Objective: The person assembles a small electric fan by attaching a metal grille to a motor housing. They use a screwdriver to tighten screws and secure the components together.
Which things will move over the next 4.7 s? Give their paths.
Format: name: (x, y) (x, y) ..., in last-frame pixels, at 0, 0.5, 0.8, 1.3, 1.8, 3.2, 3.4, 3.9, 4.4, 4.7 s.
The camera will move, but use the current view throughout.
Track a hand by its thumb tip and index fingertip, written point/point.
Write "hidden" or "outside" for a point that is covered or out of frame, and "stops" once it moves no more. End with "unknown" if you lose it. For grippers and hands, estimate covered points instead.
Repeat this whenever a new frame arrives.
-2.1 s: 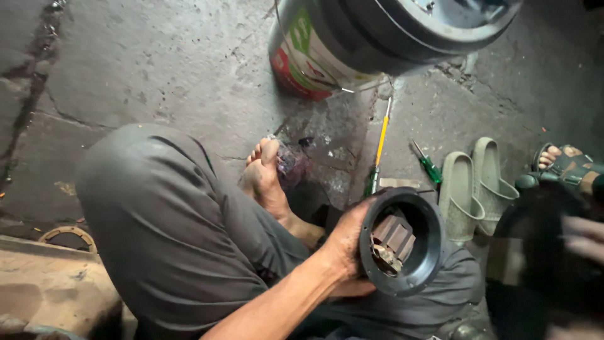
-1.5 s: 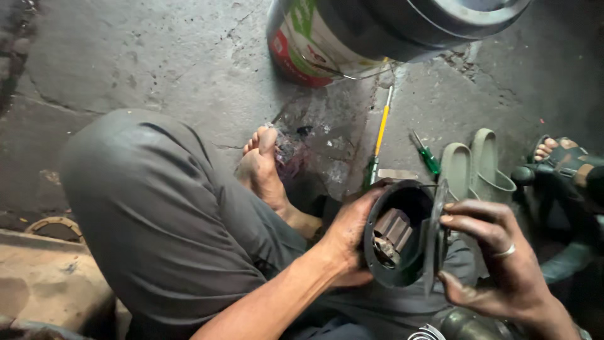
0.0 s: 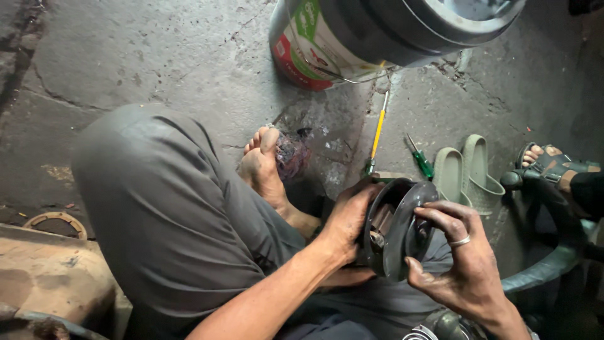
black round motor housing: (385, 227) (383, 224) (379, 224) (371, 223) (369, 225) (397, 235) (403, 238) (406, 240) (413, 243) (414, 239)
black round cover disc: (411, 231) (412, 229) (409, 231) (403, 231) (404, 234) (422, 240) (421, 241) (427, 239) (457, 247) (436, 249)
left hand: (380, 187)/(389, 186) (378, 186)/(389, 184) (379, 185)/(389, 185) (377, 186)/(389, 179) (380, 187)/(392, 187) (396, 192)/(410, 203) (400, 194)/(415, 203) (404, 191)/(407, 206) (410, 198)/(417, 202) (412, 193)/(415, 189)
right hand: (412, 258)/(422, 209) (412, 256)/(426, 205) (409, 259)/(419, 209) (404, 261)/(407, 216) (407, 267)/(406, 222) (425, 265)/(430, 216) (425, 268)/(432, 217) (430, 271)/(437, 222) (451, 274)/(480, 221) (431, 276)/(452, 226)

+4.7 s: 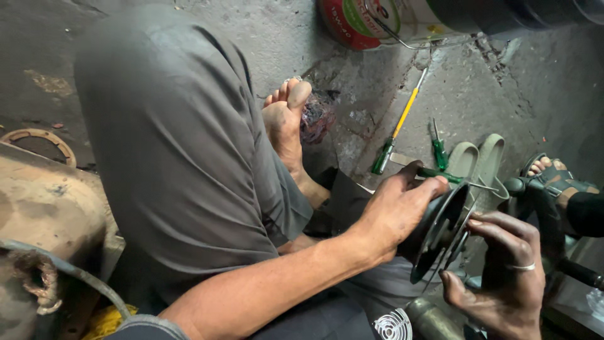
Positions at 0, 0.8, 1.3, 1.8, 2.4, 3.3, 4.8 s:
black round motor housing: (429, 229) (424, 225) (422, 226) (422, 227) (394, 225) (382, 218) (381, 217)
black round cover disc: (453, 244) (456, 233) (443, 230) (439, 227) (430, 224) (422, 222) (420, 220)
left hand: (441, 182)/(440, 179) (430, 180)/(436, 190) (434, 180)/(441, 192) (437, 182)/(425, 170) (418, 178)/(435, 188) (413, 175)/(428, 183) (412, 174)/(429, 176)
right hand: (440, 269)/(478, 225) (445, 259)/(482, 212) (433, 259)/(467, 210) (428, 259)/(462, 207) (422, 251)/(453, 204) (409, 244)/(442, 200) (408, 243)/(440, 199)

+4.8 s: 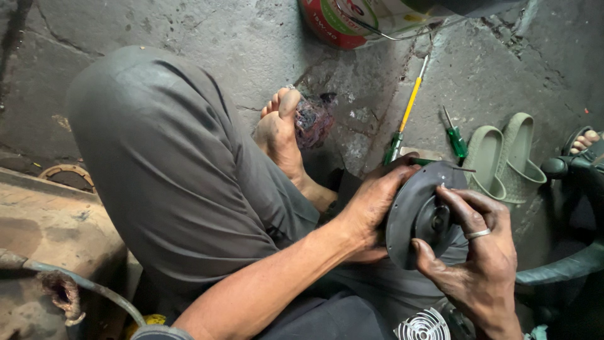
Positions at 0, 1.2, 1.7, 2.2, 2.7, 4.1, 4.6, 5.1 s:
black round motor housing: (387, 215) hidden hidden hidden (311, 164) (315, 175) (315, 170) hidden
black round cover disc: (427, 215) (391, 187) (379, 171) (346, 151) (315, 158) (360, 184) (357, 181) (354, 179)
round chrome grille: hidden outside outside (456, 121) (459, 202) (454, 219) (439, 216) (436, 214)
left hand: (414, 167)/(434, 168) (375, 144)/(396, 151) (361, 126)/(382, 129) (311, 107)/(329, 102) (325, 131)/(339, 134) (330, 144)/(346, 146) stops
right hand: (418, 240)/(443, 192) outside outside (476, 146)/(484, 138) (441, 252)/(452, 245) (453, 259)/(469, 259) (441, 247)/(458, 247) (434, 236)/(450, 237)

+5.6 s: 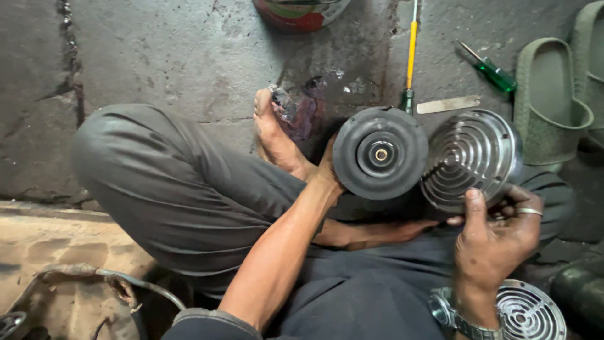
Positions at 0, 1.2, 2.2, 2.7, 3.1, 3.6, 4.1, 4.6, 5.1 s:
black round cover disc: (380, 153) (375, 175) (385, 166) (382, 156) (356, 161) (350, 159) hidden hidden hidden
round chrome grille: (469, 162) (442, 111) (409, 78) (491, 109) (420, 154) (403, 161) (396, 163) (386, 158) (399, 159)
left hand: (350, 126)/(367, 124) (358, 127)/(379, 126) (362, 126)/(384, 127) (352, 127)/(374, 125) (348, 129)/(369, 126) (352, 127)/(375, 128) (355, 129)/(375, 130) (352, 131)/(371, 127) (355, 128)/(379, 129)
right hand: (467, 191)/(493, 188) (496, 144)/(485, 146) (444, 107)/(460, 88) (521, 143)/(496, 146) (468, 169)/(460, 159) (451, 170)/(442, 160) (442, 169)/(434, 162) (426, 174)/(442, 152) (447, 169)/(449, 149)

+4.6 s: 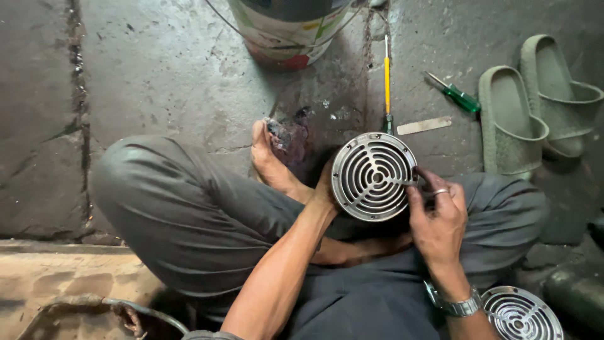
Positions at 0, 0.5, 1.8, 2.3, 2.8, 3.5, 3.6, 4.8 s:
round chrome grille: (375, 177) (385, 174) outside outside outside outside outside outside
small screw: hidden hidden hidden outside outside outside (409, 21) hidden
left hand: (341, 154)/(358, 150) (344, 151)/(365, 150) outside outside outside outside outside (365, 155)/(371, 147)
right hand: (412, 189)/(423, 168) (430, 182)/(429, 164) outside outside outside outside (421, 32)/(418, 14) (387, 136)/(382, 126)

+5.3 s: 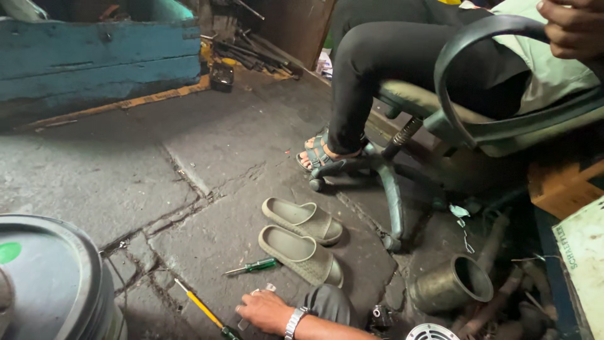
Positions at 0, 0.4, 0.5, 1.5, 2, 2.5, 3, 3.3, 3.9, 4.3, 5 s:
hacksaw blade strip: (260, 302) (254, 302) (256, 304) outside outside outside outside outside stops
right hand: (247, 315)/(245, 313) (252, 311)/(253, 298) (250, 307)/(251, 295) outside outside outside outside outside outside outside outside

